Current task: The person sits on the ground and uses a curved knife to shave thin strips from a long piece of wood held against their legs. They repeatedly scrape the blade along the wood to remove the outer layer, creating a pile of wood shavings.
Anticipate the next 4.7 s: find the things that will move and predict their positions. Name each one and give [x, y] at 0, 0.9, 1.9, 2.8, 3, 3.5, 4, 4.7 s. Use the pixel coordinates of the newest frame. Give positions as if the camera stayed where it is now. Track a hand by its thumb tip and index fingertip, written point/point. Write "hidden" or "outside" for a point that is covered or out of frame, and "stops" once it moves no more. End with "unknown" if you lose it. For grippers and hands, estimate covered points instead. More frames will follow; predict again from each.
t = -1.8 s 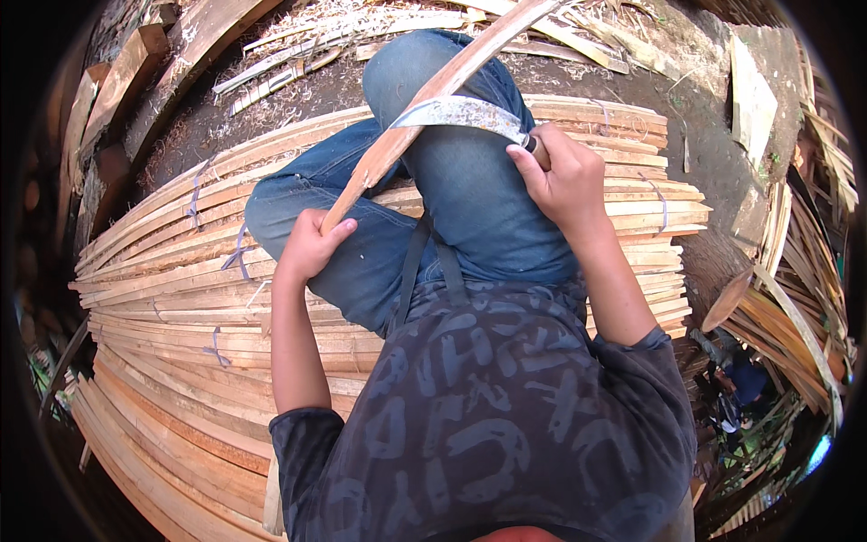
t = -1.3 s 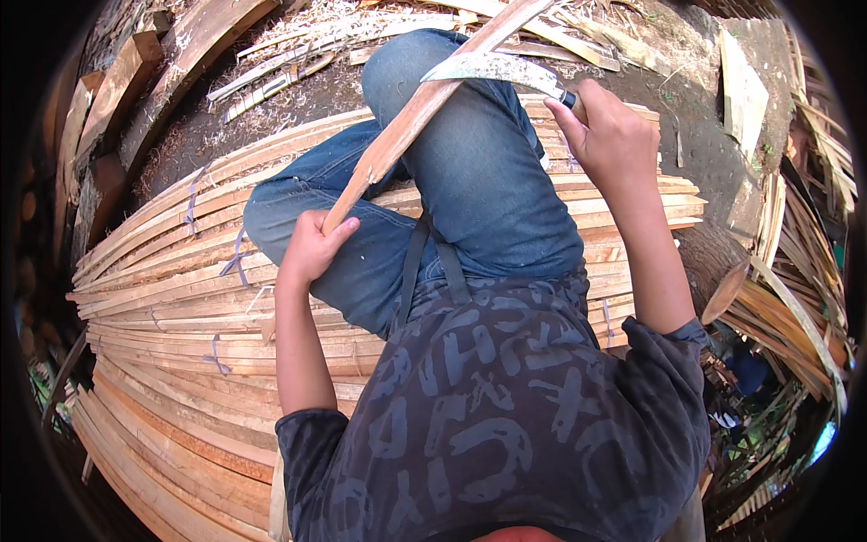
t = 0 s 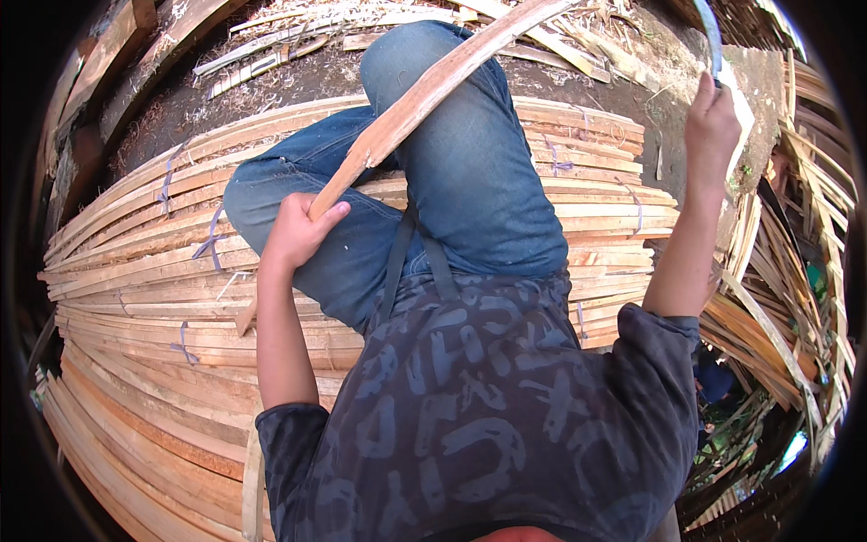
long carved wooden slat: [406, 115] [393, 85] [393, 92] [392, 89] [392, 86] [396, 85] [407, 78] [404, 72]
curved knife: [714, 47] [506, 62] [468, 52] [488, 46] [494, 40] [513, 34] [656, 46] outside
left hand: [346, 207]/[315, 228] [316, 200]/[304, 220] [324, 192]/[304, 211] [325, 190]/[307, 205] [325, 189]/[307, 204] [328, 187]/[313, 201] [326, 189]/[312, 210] [335, 184]/[319, 202]
right hand: [695, 96]/[700, 113] [518, 104]/[543, 112] [494, 89]/[530, 104] [503, 78]/[540, 90] [510, 69]/[547, 79] [521, 61]/[561, 69] [645, 69]/[651, 95] [583, 31]/[621, 50]

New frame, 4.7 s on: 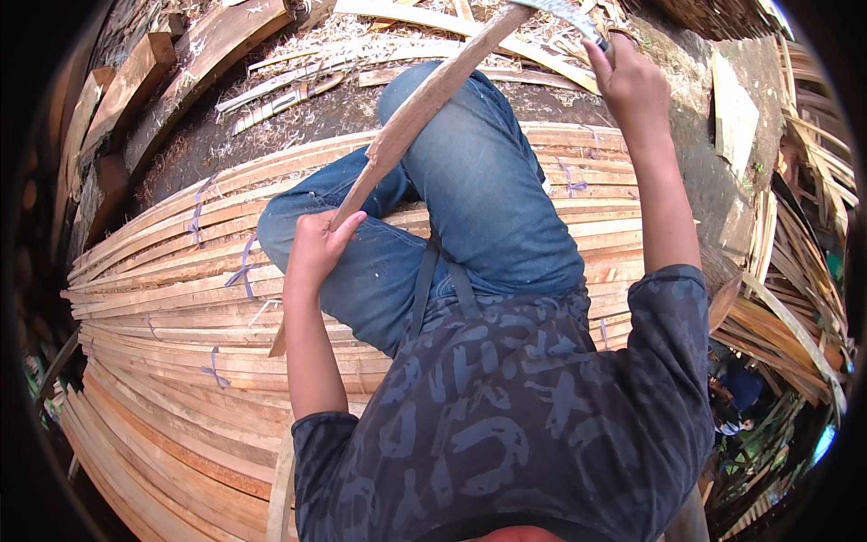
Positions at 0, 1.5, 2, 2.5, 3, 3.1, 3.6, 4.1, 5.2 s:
long carved wooden slat: [420, 108] [429, 123] [439, 125] [433, 125] [423, 132] [410, 121] [466, 142] [457, 162] [435, 134]
curved knife: [576, 19] [588, 36] [620, 21] [620, 17] [581, 117] [480, 151] [544, 148] [562, 132] [547, 81]
left hand: [363, 215]/[349, 232] [368, 214]/[351, 231] [372, 218]/[356, 232] [364, 222]/[354, 232] [352, 228]/[332, 248] [334, 234]/[314, 255] [357, 243]/[330, 254] [364, 240]/[336, 255] [345, 228]/[326, 254]
right hand: [578, 54]/[615, 68] [600, 63]/[636, 83] [621, 56]/[654, 77] [625, 55]/[651, 78] [565, 131]/[564, 151] [498, 159]/[525, 165] [536, 165]/[565, 176] [570, 149]/[616, 146] [571, 109]/[596, 115]

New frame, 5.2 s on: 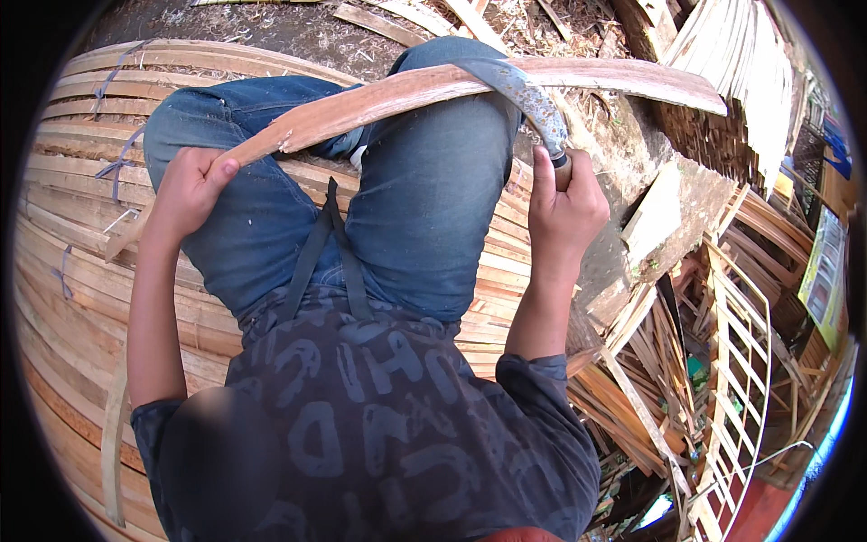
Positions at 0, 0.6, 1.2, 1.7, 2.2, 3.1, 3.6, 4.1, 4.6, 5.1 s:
long carved wooden slat: [386, 98] [396, 95] [398, 96] [398, 99] [390, 84] [373, 71] [392, 88] [401, 84] stops
curved knife: [539, 111] [513, 105] [594, 112] [505, 105] [650, 134] [721, 215] [513, 98] [616, 109] [552, 90] [754, 187]
right hand: [547, 150]/[564, 167] [517, 154]/[531, 164] [580, 149]/[592, 166] [500, 146]/[528, 160] [605, 154]/[604, 173] [701, 221]/[675, 234] [505, 136]/[533, 165] [595, 133]/[610, 157] [549, 130]/[556, 160] [722, 198]/[697, 216]

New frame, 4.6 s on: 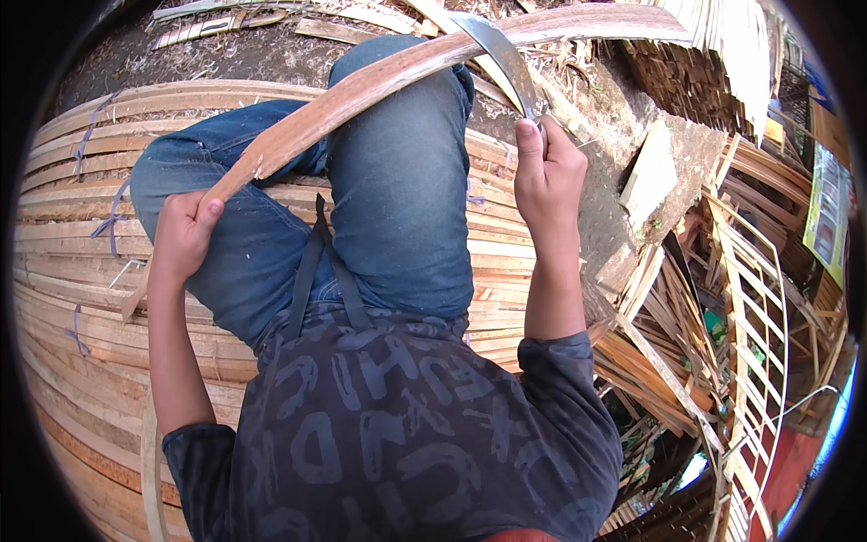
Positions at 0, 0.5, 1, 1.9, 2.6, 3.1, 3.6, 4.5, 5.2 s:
long carved wooden slat: [359, 92] [363, 91] [358, 100] [338, 113] [334, 113] [341, 103] [342, 102] [337, 123] [342, 121]
curved knife: [516, 76] [740, 141] [462, 107] [441, 106] [540, 80] [518, 61] [523, 101] [428, 129] [534, 87]
left hand: [221, 195]/[198, 221] [222, 193]/[199, 219] [238, 195]/[211, 204] [235, 189]/[209, 208] [242, 185]/[212, 206] [241, 178]/[216, 199] [241, 182]/[214, 204] [277, 177]/[242, 208] [276, 193]/[241, 229]
right hand: [519, 117]/[532, 145] [709, 156]/[686, 177] [440, 162]/[454, 154] [454, 149]/[491, 161] [540, 125]/[565, 140] [543, 106]/[566, 135] [512, 143]/[513, 161] [438, 179]/[471, 195] [536, 128]/[556, 155]

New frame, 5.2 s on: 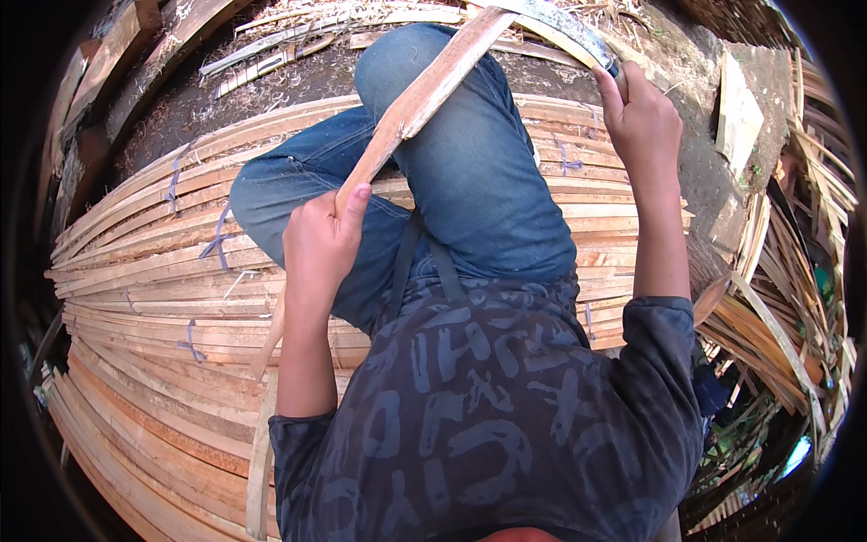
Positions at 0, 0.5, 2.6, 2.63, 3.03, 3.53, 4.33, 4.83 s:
long carved wooden slat: [413, 108] [414, 106] [419, 122] [420, 123] [419, 117] [432, 116] [433, 119] [416, 97]
curved knife: [576, 34] [526, 62] [696, 49] [673, 50] [511, 71] [522, 74] [650, 9] [589, 44]
left hand: [368, 181]/[344, 221] [366, 184]/[339, 226] [373, 197]/[353, 232] [374, 198]/[354, 233] [368, 197]/[346, 227] [382, 191]/[353, 227] [387, 191]/[362, 222] [368, 175]/[347, 215]
right hand: [593, 72]/[622, 95] [551, 96]/[586, 107] [700, 83]/[704, 108] [679, 85]/[687, 107] [545, 109]/[587, 110] [556, 112]/[598, 114] [681, 43]/[703, 68] [606, 74]/[631, 94]

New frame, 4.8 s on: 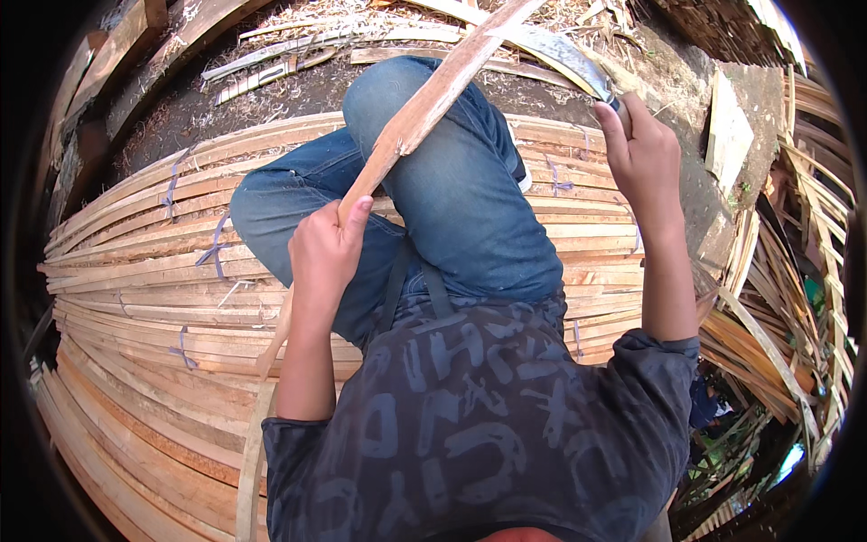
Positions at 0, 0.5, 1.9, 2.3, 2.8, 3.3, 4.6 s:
long carved wooden slat: [415, 119] [430, 112] [397, 97] [401, 97] [399, 102] [411, 94] [403, 93]
curved knife: [583, 70] [514, 80] [477, 40] outside [457, 67] [581, 34] [425, 93]
left hand: [367, 195]/[344, 232] [382, 180]/[352, 213] [347, 173]/[327, 223] [350, 168]/[330, 219] [351, 167]/[329, 217] [350, 168]/[329, 219] [344, 155]/[332, 210]
right hand: [598, 101]/[620, 119] [546, 103]/[582, 106] [507, 69]/[537, 82] [576, 28]/[603, 41] [502, 72]/[534, 78] [573, 68]/[574, 89] [451, 120]/[487, 122]

